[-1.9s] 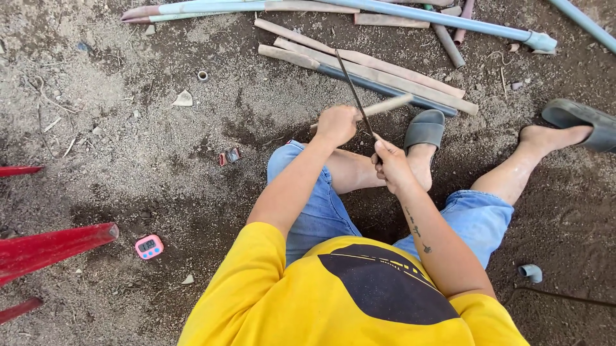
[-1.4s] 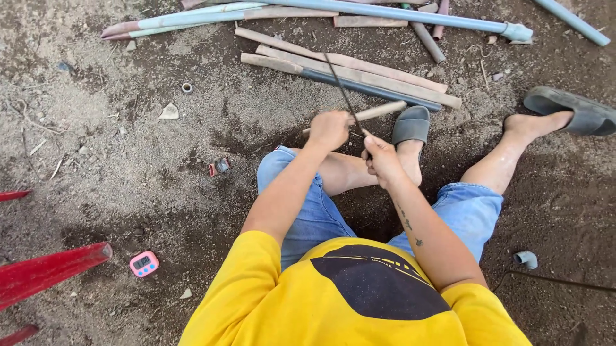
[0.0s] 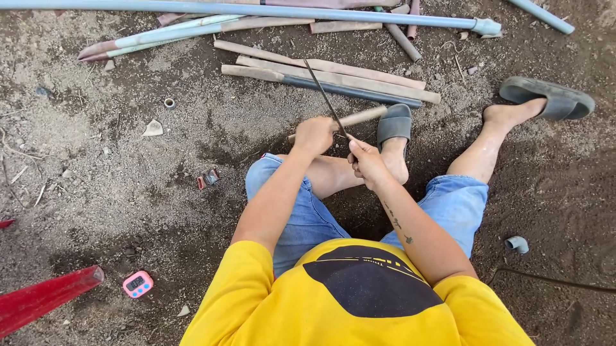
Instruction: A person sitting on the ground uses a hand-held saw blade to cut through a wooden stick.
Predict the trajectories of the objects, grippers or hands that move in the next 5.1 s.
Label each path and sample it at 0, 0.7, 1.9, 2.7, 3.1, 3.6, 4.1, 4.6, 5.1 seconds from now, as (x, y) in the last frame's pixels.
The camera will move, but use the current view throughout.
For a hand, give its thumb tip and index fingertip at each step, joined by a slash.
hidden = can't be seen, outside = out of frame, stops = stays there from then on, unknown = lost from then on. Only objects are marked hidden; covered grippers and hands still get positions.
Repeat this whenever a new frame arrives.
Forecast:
short pale wooden stick: (339, 124) (335, 124) (321, 111) (321, 114) (324, 116) (329, 120) (323, 112) (334, 124) (324, 117)
left hand: (329, 130)/(329, 131) (326, 129)/(326, 128) (310, 116)/(316, 119) (315, 120)/(315, 119) (317, 123)/(317, 122) (320, 126)/(322, 125) (316, 118)/(318, 117) (324, 129)/(324, 129) (317, 122)/(317, 122)

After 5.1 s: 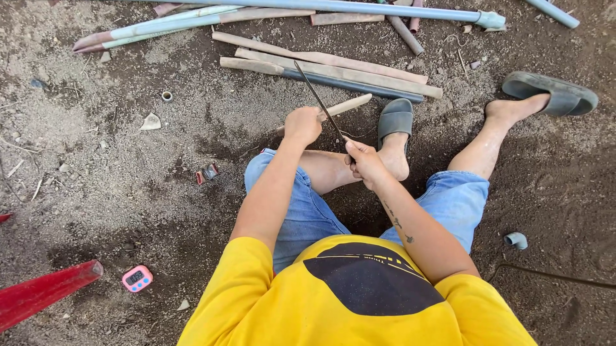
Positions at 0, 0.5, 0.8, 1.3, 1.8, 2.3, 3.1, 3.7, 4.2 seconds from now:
short pale wooden stick: (324, 114) (331, 119) (323, 113) (320, 118) (322, 117) (322, 116) (322, 115) (335, 124) (324, 114)
left hand: (317, 119)/(317, 120) (323, 124)/(325, 125) (313, 116)/(316, 117) (311, 124)/(309, 126) (314, 122)/(312, 124) (316, 121)/(313, 122) (315, 119)/(317, 117) (329, 129)/(329, 128) (318, 119)/(315, 119)

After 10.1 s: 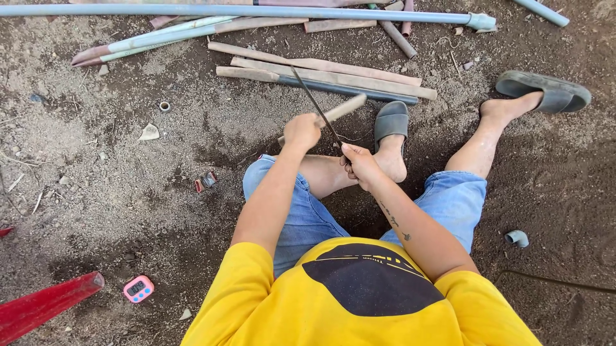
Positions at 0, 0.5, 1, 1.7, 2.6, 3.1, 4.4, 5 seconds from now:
short pale wooden stick: (322, 119) (327, 125) (322, 119) (327, 119) (324, 119) (332, 129) (327, 121) (326, 120)
left hand: (317, 122)/(320, 124) (319, 128)/(322, 129) (315, 123)/(317, 124) (320, 124)/(321, 124) (318, 125)/(319, 123) (325, 132)/(326, 133) (321, 126)/(320, 126) (319, 124)/(321, 124)

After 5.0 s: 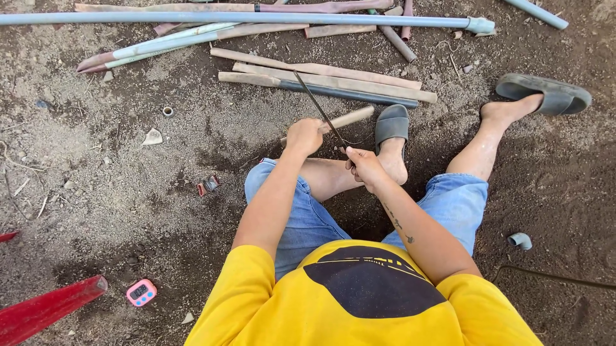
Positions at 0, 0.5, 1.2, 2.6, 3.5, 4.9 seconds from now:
right hand: (350, 149)/(342, 153) (350, 148)/(343, 157) (352, 146)/(347, 139) (351, 148)/(346, 144) stops

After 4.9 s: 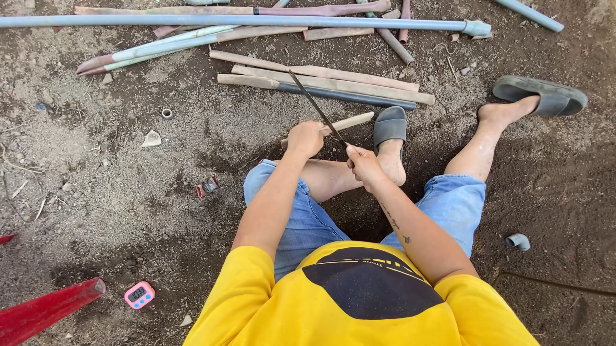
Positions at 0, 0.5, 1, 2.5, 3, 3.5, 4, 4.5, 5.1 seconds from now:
short pale wooden stick: (327, 129) (318, 120) (329, 129) (314, 124) (311, 122) (321, 130) stops
left hand: (322, 132)/(321, 133) (311, 125)/(311, 126) (320, 133)/(321, 133) (308, 127)/(310, 129) (306, 127)/(306, 127) (315, 132)/(315, 134) (311, 129)/(310, 132) (312, 132)/(312, 134) (314, 133)/(312, 135)
right hand: (350, 147)/(345, 145) (347, 150)/(343, 147) (351, 148)/(345, 145) (340, 169)/(338, 140) (337, 170)/(337, 139) (337, 169)/(339, 138) (334, 173)/(336, 141) (336, 170)/(337, 140) (338, 170)/(339, 140)

